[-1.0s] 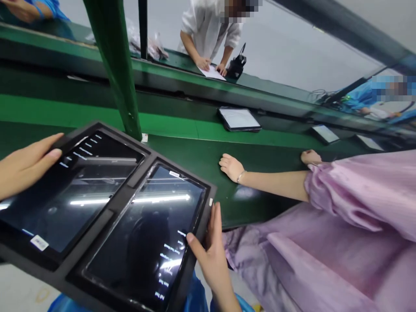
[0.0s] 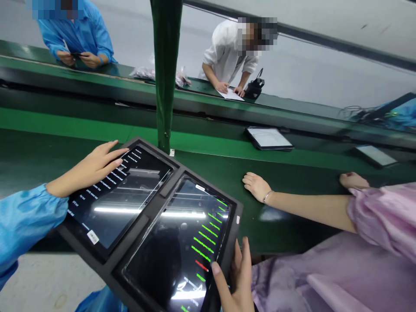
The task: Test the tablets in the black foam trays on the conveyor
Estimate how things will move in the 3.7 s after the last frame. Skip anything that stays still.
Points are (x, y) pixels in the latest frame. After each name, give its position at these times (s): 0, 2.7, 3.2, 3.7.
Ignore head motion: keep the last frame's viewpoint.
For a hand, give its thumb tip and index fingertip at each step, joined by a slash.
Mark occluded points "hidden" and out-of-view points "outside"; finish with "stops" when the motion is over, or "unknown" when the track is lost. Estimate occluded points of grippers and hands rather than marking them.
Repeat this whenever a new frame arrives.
black foam tray with two tablets: (148, 221) (57, 112) (69, 117) (69, 117)
black foam tray with two tablets: hidden (126, 187) (148, 215) (149, 223)
left hand: (121, 160)/(126, 148) (72, 121)/(74, 126) (99, 168)/(103, 164) (84, 208)/(88, 202)
right hand: (221, 256)/(245, 238) (132, 176)/(128, 152) (201, 212)/(199, 195) (179, 214)/(175, 200)

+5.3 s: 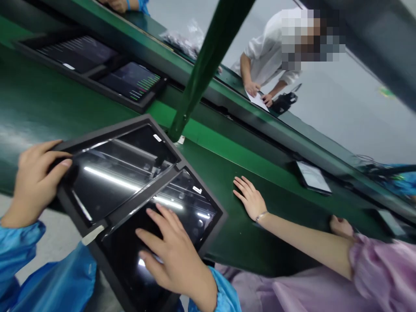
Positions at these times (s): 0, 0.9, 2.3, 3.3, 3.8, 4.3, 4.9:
black foam tray with two tablets: (136, 208) (143, 197) (148, 197) (138, 205) stops
left hand: (68, 160)/(73, 157) (85, 164)/(94, 155) (87, 164)/(84, 162) (147, 172)/(161, 167) (102, 195)/(127, 173) (78, 223)/(98, 203) (84, 220)/(89, 198)
right hand: (146, 252)/(141, 229) (236, 192)/(223, 178) (252, 188)/(246, 175) (253, 188)/(245, 177) (250, 190)/(243, 177) (202, 221)/(194, 210) (144, 252)/(136, 235)

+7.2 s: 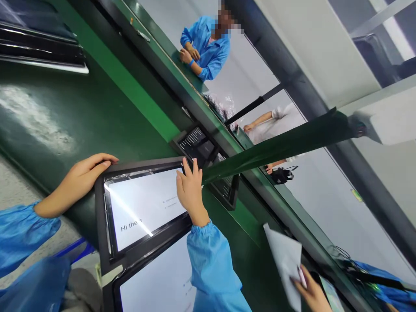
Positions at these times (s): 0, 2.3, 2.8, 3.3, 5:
black foam tray with two tablets: (159, 243) outside outside stops
stack of plastic-wrapped tablets: (39, 36) (39, 36) (39, 36) (39, 36) (139, 173)
left hand: (109, 161)/(116, 161) (114, 253)/(126, 223) unknown

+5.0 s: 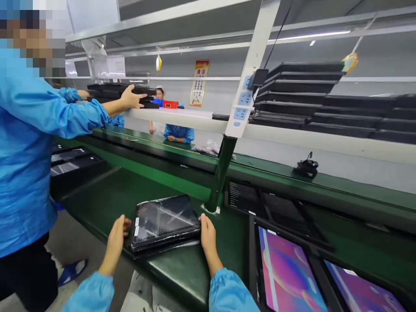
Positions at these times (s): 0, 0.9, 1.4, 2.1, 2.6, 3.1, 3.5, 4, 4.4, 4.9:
stack of plastic-wrapped tablets: (166, 222) (167, 214) (165, 213) (161, 215) (159, 218) (162, 220) (167, 223) (170, 231) (174, 228) (172, 227)
left hand: (133, 217)/(133, 217) (141, 199)/(143, 200) (140, 200)/(144, 205) (140, 200)/(144, 204) (139, 199)/(145, 205) (138, 203)/(140, 209) (140, 273)/(142, 255) unknown
right hand: (202, 214)/(197, 220) (196, 212)/(193, 206) (188, 196)/(183, 195) (188, 198)/(186, 196) (194, 238)/(196, 230) (197, 225)/(200, 223) (188, 215)/(184, 214) (214, 220)/(206, 222) (211, 232)/(209, 228) (214, 234)/(209, 230)

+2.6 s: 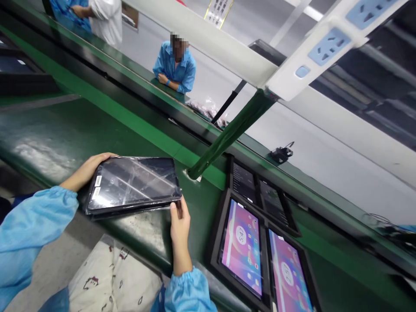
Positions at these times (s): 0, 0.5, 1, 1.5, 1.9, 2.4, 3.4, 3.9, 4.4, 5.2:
stack of plastic-wrapped tablets: (134, 185) (137, 185) (143, 194) (149, 199) stops
left hand: (109, 149)/(118, 157) (107, 154)/(111, 161) (105, 233)/(109, 214) unknown
right hand: (173, 205)/(177, 195) (180, 193)/(182, 188) (173, 181)/(167, 178) (199, 191)/(189, 188) (194, 203)/(190, 195) (197, 205)/(191, 197) (190, 200)/(184, 197) (191, 200)/(183, 196) (193, 188)/(188, 180) (188, 193)/(190, 181)

